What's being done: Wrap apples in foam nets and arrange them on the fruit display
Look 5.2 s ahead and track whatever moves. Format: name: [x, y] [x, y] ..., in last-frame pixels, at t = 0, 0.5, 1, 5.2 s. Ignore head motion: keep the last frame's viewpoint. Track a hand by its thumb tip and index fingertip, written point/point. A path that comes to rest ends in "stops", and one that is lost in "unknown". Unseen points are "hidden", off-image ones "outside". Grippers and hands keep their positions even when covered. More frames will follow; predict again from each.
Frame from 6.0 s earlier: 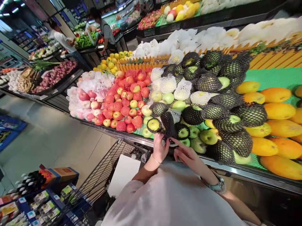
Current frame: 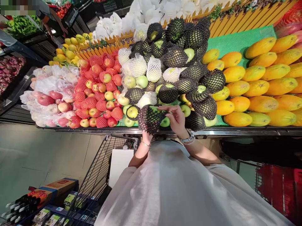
black foam net: [151, 119] [157, 120] [168, 117] hidden
right hand: [165, 113]/[167, 114] [178, 110]/[176, 103] [182, 106]/[174, 108] unknown

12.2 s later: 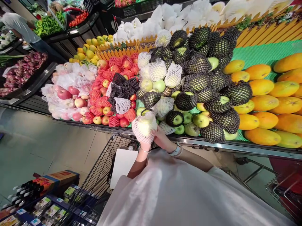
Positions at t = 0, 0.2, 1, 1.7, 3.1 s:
white foam net: [122, 105] [122, 105] [122, 105] [122, 105] [166, 134]
pale apple in white foam net: [144, 127] [146, 125] [134, 118] [140, 98] [140, 100]
right hand: [151, 130]/[145, 119] [151, 129]/[147, 117] [149, 132]/[147, 120] [155, 131]/[152, 128] [169, 130]/[168, 130]

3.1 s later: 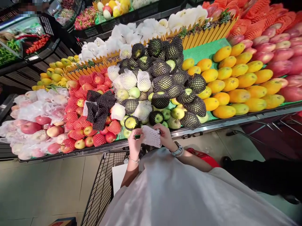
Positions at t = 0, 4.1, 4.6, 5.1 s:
white foam net: [151, 136] [175, 125] [172, 126] [160, 128]
green apple: [174, 123] [173, 124] [171, 126] [163, 130]
left hand: [143, 133]/[140, 129] [164, 120]/[167, 117] [164, 120]/[169, 121] [156, 124]/[157, 120]
right hand: [152, 132]/[152, 131] [182, 128]/[181, 128] [178, 133]/[172, 121] [162, 135]/[162, 122]

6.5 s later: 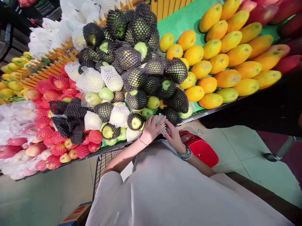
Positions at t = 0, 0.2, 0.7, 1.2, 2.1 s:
black foam net: hidden hidden hidden [75, 135] [129, 146]
left hand: [161, 126]/[164, 116] [161, 126]/[165, 118] [111, 138]/[110, 129] [79, 140]/[77, 143] [118, 158]/[120, 154]
right hand: [164, 130]/[163, 120] [169, 133]/[166, 131] [161, 135]/[161, 134] [162, 138]/[160, 138] [137, 156]/[132, 153]

